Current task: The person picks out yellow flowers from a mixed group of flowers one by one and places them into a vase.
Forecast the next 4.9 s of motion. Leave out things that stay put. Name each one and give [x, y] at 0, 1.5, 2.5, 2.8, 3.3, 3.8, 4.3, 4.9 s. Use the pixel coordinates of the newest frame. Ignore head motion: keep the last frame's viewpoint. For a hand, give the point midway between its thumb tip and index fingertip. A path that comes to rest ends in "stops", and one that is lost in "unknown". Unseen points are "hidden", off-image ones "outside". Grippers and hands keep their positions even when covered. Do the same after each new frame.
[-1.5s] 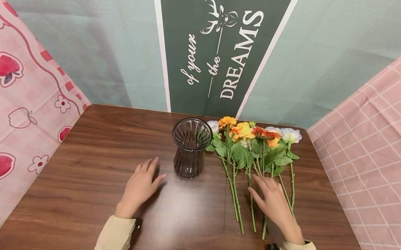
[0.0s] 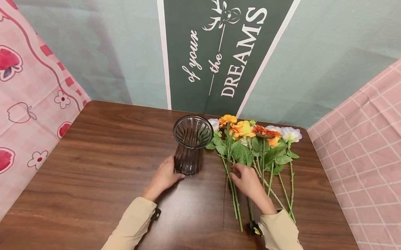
orange-yellow marigold stem: [229, 146] [229, 146] [230, 146] [231, 146] [232, 143] [241, 142] [250, 141] [259, 141]
right hand: [236, 172] [232, 167] [235, 168] [236, 168] [237, 166] [240, 165] [246, 161] [254, 158]

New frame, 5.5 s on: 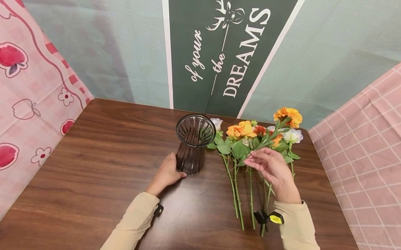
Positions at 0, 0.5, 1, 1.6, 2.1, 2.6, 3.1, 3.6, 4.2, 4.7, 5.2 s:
orange-yellow marigold stem: [268, 140] [272, 135] [280, 131] [292, 121] [300, 110] [292, 106] [278, 108] [269, 111] [267, 115] [265, 116] [260, 116]
right hand: [259, 154] [264, 147] [274, 141] [284, 130] [285, 119] [272, 116] [256, 121] [248, 124] [244, 125] [241, 127] [232, 127]

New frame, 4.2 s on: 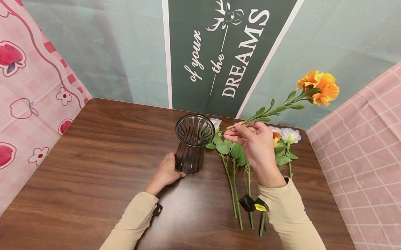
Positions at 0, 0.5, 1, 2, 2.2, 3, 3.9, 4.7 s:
orange-yellow marigold stem: [266, 115] [263, 116] [259, 117] [249, 117] [248, 117] [248, 118] [241, 115] [235, 115]
right hand: [243, 126] [240, 128] [231, 128] [221, 131] [219, 132] [221, 132] [221, 131] [219, 128]

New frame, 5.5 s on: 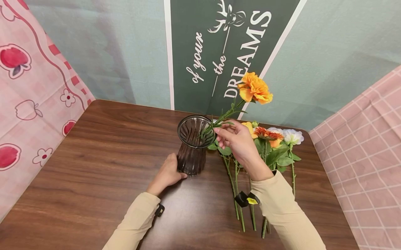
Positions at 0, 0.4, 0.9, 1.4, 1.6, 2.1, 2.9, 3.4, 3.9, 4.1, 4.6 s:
right hand: [221, 130] [220, 130] [221, 128] [222, 128] [223, 130] [225, 132] [242, 140] [249, 149] [248, 163] [247, 165] [244, 168]

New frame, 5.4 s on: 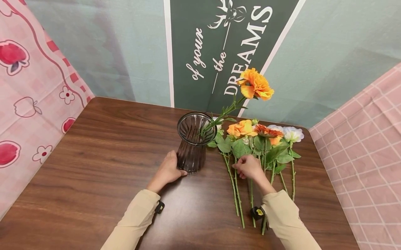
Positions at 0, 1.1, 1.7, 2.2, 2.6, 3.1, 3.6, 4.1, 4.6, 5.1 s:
yellow rose stem: [236, 161] [237, 162] [240, 161] [242, 161] [243, 160] [243, 159] [245, 158] [248, 156] [253, 155] [257, 155]
right hand: [240, 169] [241, 170] [245, 169] [248, 169] [248, 169] [248, 167] [249, 167] [252, 165] [256, 163] [259, 162]

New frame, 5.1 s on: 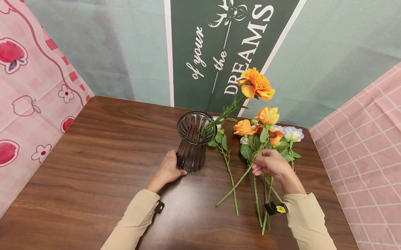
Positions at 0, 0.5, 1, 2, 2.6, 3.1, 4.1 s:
yellow rose stem: [258, 155] [259, 156] [260, 156] [267, 153] [273, 150] [278, 147] [284, 135]
right hand: [259, 162] [260, 162] [261, 162] [270, 156] [276, 153] [283, 150] [290, 136]

